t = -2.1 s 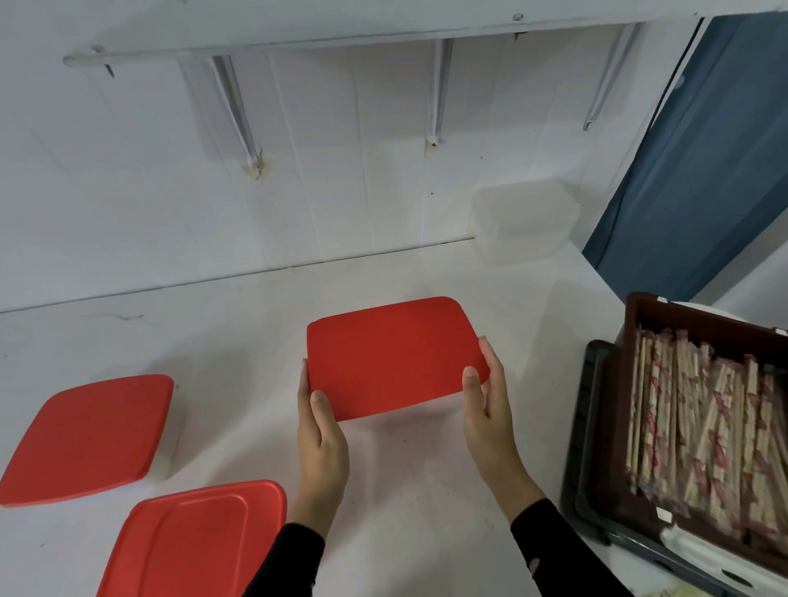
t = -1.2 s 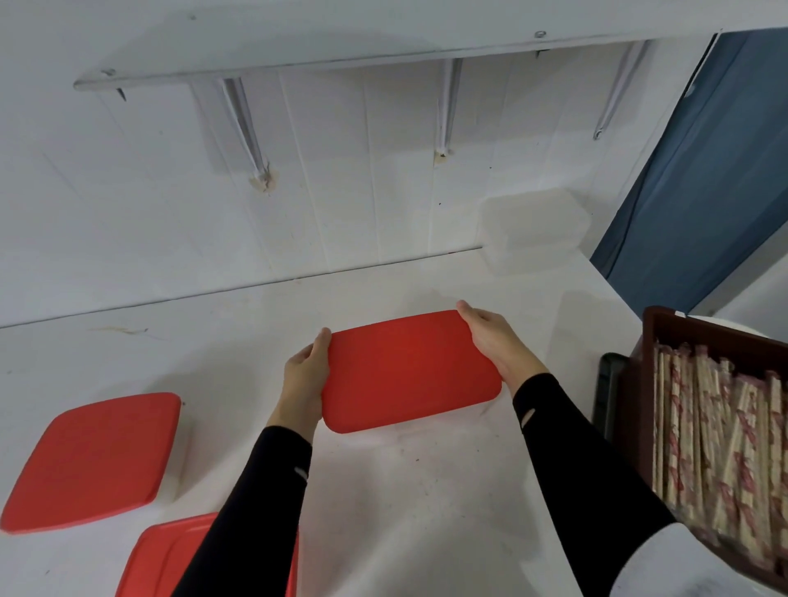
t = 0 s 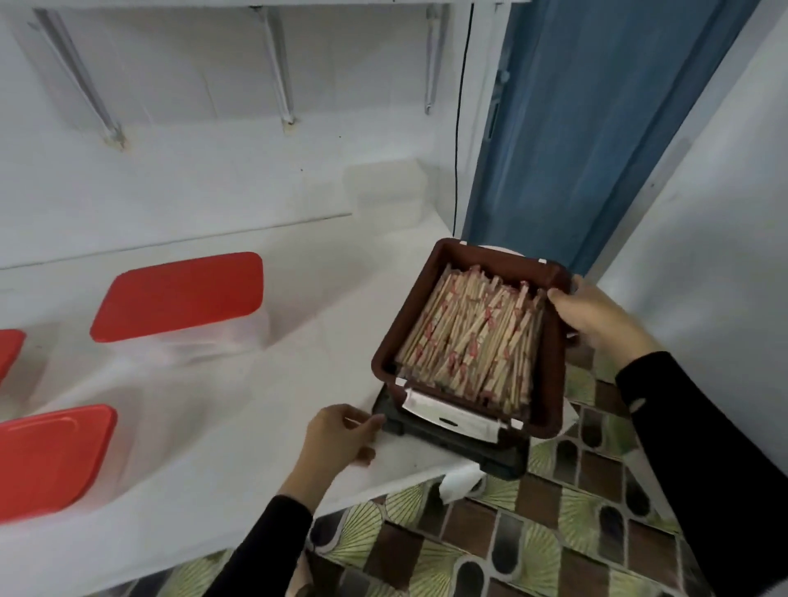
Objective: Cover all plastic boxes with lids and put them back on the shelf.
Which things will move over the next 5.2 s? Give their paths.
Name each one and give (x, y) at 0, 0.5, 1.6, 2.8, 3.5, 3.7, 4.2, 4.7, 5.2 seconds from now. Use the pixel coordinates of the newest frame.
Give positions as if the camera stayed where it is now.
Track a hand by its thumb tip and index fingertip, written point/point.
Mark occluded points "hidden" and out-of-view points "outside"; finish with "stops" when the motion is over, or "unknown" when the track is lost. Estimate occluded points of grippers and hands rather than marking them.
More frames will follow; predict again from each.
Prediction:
brown plastic box of chopsticks: (474, 338) (468, 324) (429, 365) (414, 351) (356, 226) outside outside outside outside
grey plastic lid: (449, 441) (327, 358) (415, 307) (408, 297) (337, 132) outside outside outside outside
left hand: (383, 416)/(368, 428) (244, 326)/(243, 308) (369, 403)/(368, 383) (323, 303)/(306, 316) (176, 125)/(198, 140) outside outside outside outside
right hand: (548, 291)/(554, 296) (559, 298)/(549, 305) (524, 290)/(514, 289) (504, 284)/(511, 295) (503, 59)/(475, 103) outside outside outside outside

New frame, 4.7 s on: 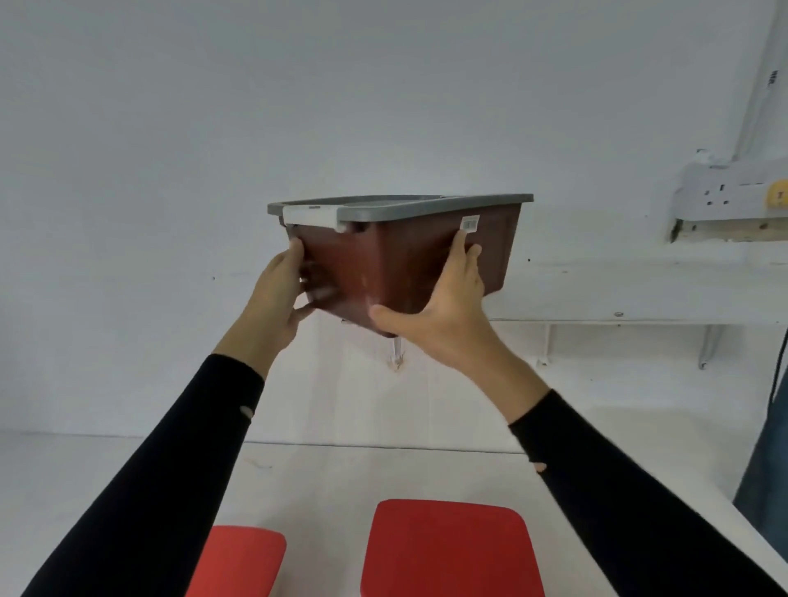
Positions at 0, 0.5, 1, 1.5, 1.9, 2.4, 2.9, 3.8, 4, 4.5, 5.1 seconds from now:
large clear box with red lid: (451, 554) (451, 554) (451, 554) (454, 577) outside (741, 402) (669, 269) (546, 259) stops
brown plastic box of chopsticks: (400, 265) (418, 262) (415, 268) stops
grey plastic lid: (400, 204) (418, 197) (415, 204) (412, 204) stops
small greenish clear box with red lid: (240, 563) (240, 563) (240, 563) (240, 563) (240, 563) (240, 563) (240, 563) (240, 563) (240, 563) (240, 563) outside
left hand: (300, 237)/(321, 253) (364, 286)/(343, 245) (355, 296)/(338, 262) (385, 521)/(390, 521) outside (731, 366)/(668, 344) (667, 191)/(655, 229) (550, 273)/(516, 252) (516, 356)/(531, 343) outside outside/(214, 586)
right hand: (362, 308)/(455, 230) (476, 295)/(464, 241) (467, 297)/(471, 242) outside/(557, 594) outside outside outside/(693, 218) (595, 274)/(617, 243) (534, 376)/(529, 365) outside (314, 572)/(317, 591)

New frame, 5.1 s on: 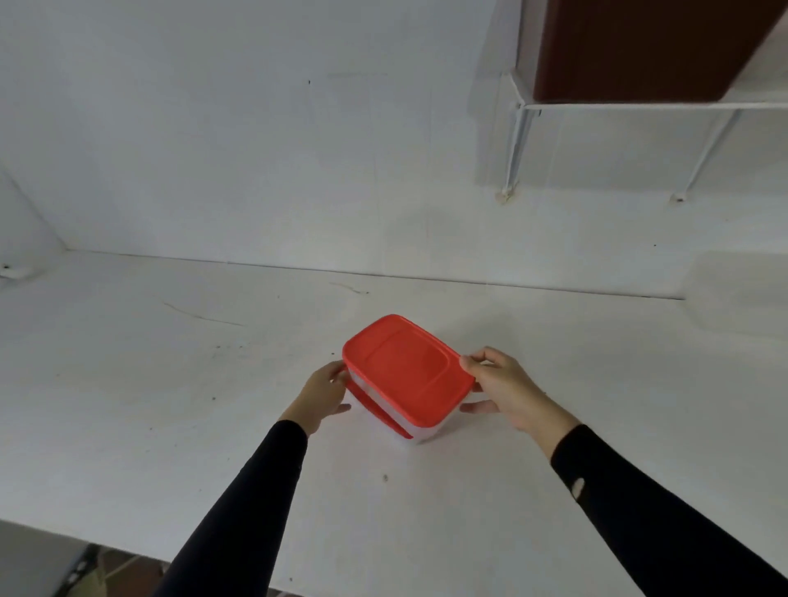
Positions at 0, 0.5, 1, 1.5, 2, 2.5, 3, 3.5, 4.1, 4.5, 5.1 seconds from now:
small greenish clear box with red lid: (384, 415) (403, 424) (666, 385) outside outside outside outside outside stops
small pinkish clear box with red lid: (408, 373) (414, 370) (771, 307) hidden outside outside outside outside stops
translucent white plastic box: (739, 293) (739, 293) (739, 293) (739, 293) (739, 293) (739, 293) (739, 293) (739, 293) (740, 294) (772, 306) outside
left hand: (342, 376)/(355, 368) (377, 375)/(378, 359) (585, 285)/(598, 266) outside outside outside outside outside (739, 274)/(731, 285) outside/(759, 279) outside
right hand: (459, 357)/(462, 371) (465, 352)/(437, 362) outside/(742, 325) unknown

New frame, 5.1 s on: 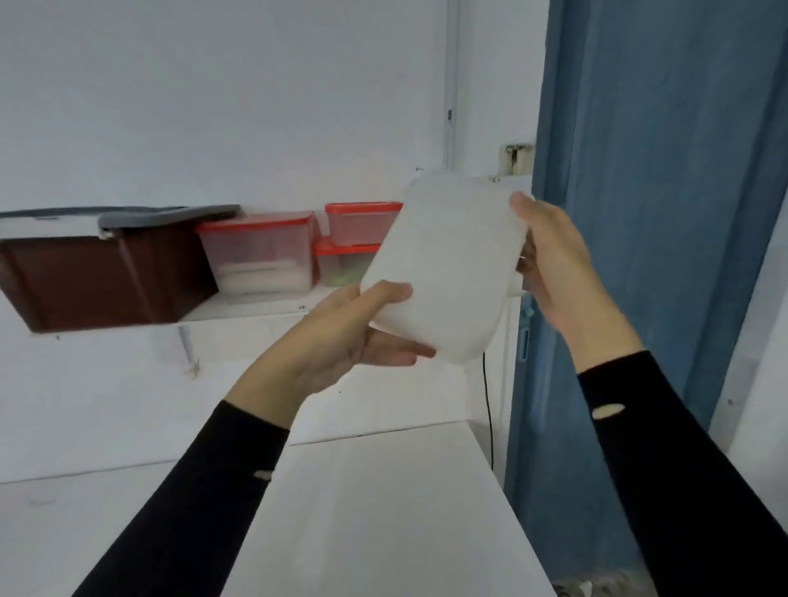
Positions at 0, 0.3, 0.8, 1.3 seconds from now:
translucent white plastic box: (449, 265) (447, 241) (455, 246) (442, 239)
left hand: (411, 293)/(420, 289) (442, 214)/(443, 230) (369, 263)/(361, 248) (341, 258)/(343, 246)
right hand: (511, 199)/(508, 204) (465, 214)/(495, 190) (474, 231)/(499, 189) (452, 227)/(473, 188)

